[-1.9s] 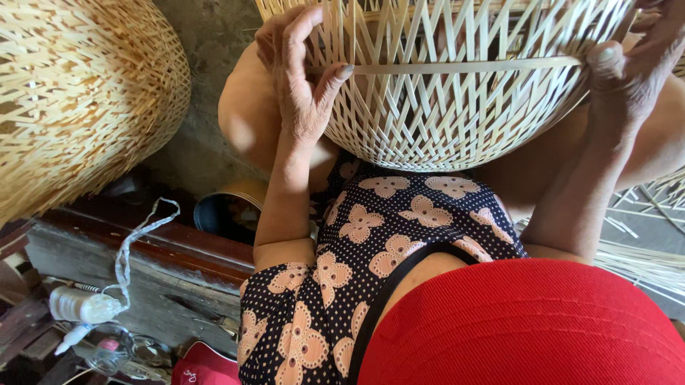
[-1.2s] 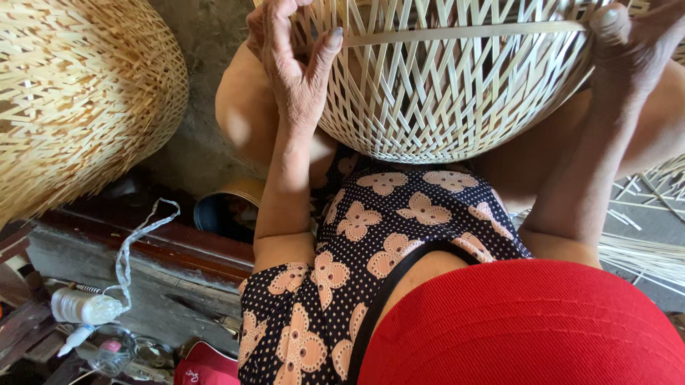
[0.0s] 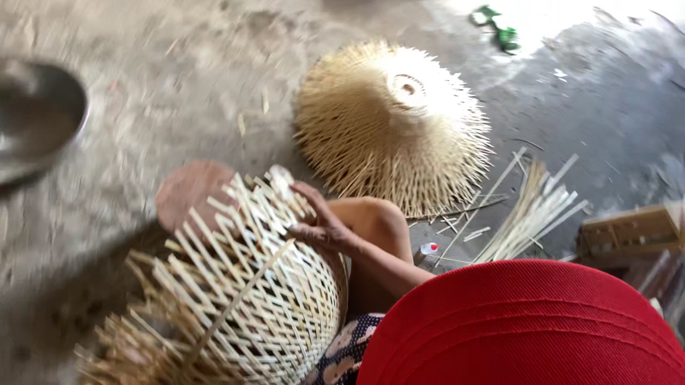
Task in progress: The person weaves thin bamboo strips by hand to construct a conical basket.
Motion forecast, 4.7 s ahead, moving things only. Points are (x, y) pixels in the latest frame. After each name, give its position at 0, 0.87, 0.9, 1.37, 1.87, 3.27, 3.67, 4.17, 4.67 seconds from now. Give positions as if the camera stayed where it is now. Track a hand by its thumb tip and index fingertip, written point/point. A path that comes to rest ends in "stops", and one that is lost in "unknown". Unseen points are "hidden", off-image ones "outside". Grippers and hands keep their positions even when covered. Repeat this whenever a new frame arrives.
unfinished open-weave bamboo basket: (236, 294) (297, 218) (295, 221) (271, 226) (268, 231) (272, 233) (267, 233) (266, 234) (262, 236)
left hand: (167, 249)/(149, 243) (151, 277)/(146, 271) (151, 278)/(146, 272) (142, 282)/(135, 276) (264, 191)/(227, 183) (274, 207)/(261, 205) (265, 198)/(254, 197) (267, 208)/(257, 210) (272, 214)/(261, 216)
right hand: (289, 232)/(288, 184) (342, 139)/(339, 122) (345, 138)/(341, 122) (348, 139)/(345, 120) (291, 188)/(279, 177) (277, 198)/(269, 184) (279, 198)/(273, 186) (276, 185)/(270, 177) (265, 223)/(246, 202)

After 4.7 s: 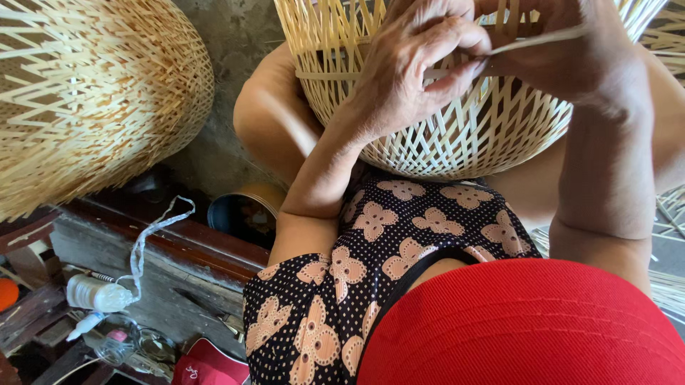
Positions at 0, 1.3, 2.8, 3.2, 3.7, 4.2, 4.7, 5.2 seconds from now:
unfinished open-weave bamboo basket: (444, 79) (395, 99) (456, 36) (423, 59) (429, 69) (420, 75) (412, 73) (428, 65)
left hand: (477, 61)/(470, 54) (376, 74)/(369, 54) outside (429, 3)/outside (432, 24)/outside (448, 43)/(437, 30) (441, 35)/(423, 9) unknown
right hand: (464, 66)/(474, 15) (391, 71)/(402, 45) outside (586, 36)/(619, 18) (477, 35)/(480, 16) (485, 39)/(485, 25) (458, 32)/(463, 17) (495, 31)/(491, 20)

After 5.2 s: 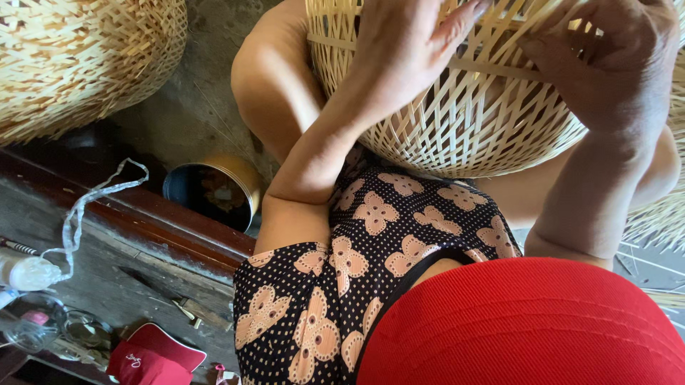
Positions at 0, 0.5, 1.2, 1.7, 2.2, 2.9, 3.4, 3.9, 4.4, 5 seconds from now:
right hand: (551, 51)/(552, 39) (550, 45)/(551, 32) (551, 46)/(557, 34) (544, 44)/(550, 32) (530, 60)/(547, 34) (531, 45)/(544, 29) (528, 46)/(537, 36) (535, 46)/(544, 18) (546, 41)/(563, 18) (562, 31)/(574, 19)

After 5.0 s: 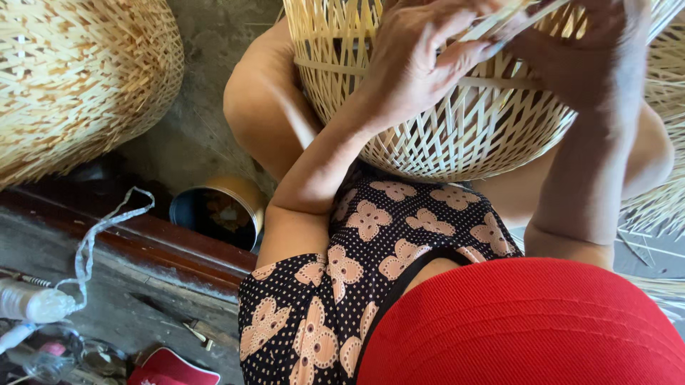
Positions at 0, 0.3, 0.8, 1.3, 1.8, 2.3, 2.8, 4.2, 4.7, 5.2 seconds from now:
unfinished open-weave bamboo basket: (455, 79) (459, 75) (452, 80) (451, 79) (454, 77) (461, 74) (470, 77) (442, 73) (452, 91) (463, 76)
left hand: (486, 41)/outside (463, 58)/(455, 6) (439, 140)/(437, 93) (437, 142)/(440, 95) (446, 172)/(434, 103) (450, 182)/(441, 107) (407, 88)/(403, 70) unknown
right hand: (529, 32)/(538, 19) (550, 35)/(564, 15) (538, 36)/(554, 3) (551, 36)/(549, 24) (519, 117)/(528, 115) (475, 131)/(490, 136) (590, 101)/(600, 107) (556, 96)/(642, 64) (586, 69)/(619, 44) (607, 95)/(615, 67)

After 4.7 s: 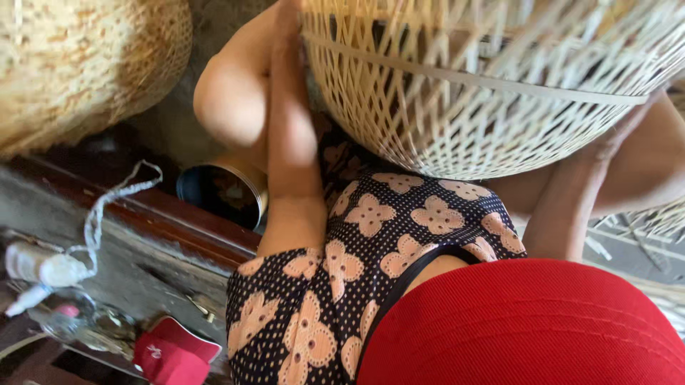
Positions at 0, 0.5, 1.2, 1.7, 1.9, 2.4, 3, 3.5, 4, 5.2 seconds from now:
unfinished open-weave bamboo basket: (471, 77) (484, 65) (475, 65) (476, 62) (476, 66) (477, 67) (481, 67) (484, 70) (475, 65) (474, 66)
right hand: (626, 59)/(669, 30) (647, 91)/(660, 58) (488, 111)/(482, 99) (574, 104)/(578, 94) (586, 104)/(589, 95) (593, 65)/(593, 52) (593, 42)/(605, 27) (553, 45)/(562, 31) (573, 65)/(588, 54) (577, 30)/(586, 13)

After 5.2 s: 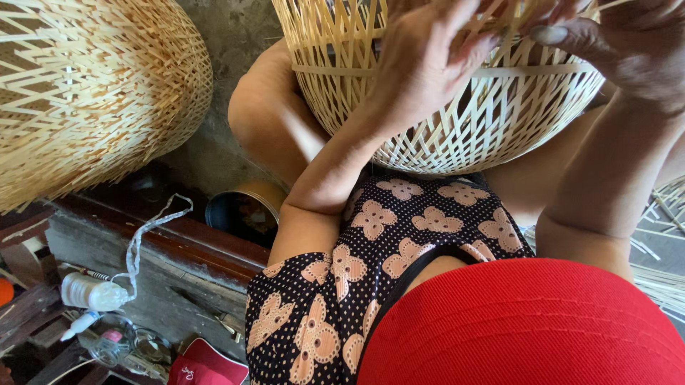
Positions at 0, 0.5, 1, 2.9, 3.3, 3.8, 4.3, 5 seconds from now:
left hand: (496, 31)/outside (499, 44)/(513, 13) (493, 36)/outside (462, 25)/outside (478, 39)/outside (480, 58)/(477, 45) (482, 66)/(472, 50) (473, 46)/(466, 20)
right hand: (534, 26)/(537, 9) (544, 17)/outside (610, 31)/(617, 17) (546, 48)/(541, 40) (534, 45)/(545, 25) (479, 55)/(486, 24) (468, 73)/(487, 37) (495, 69)/(519, 32)

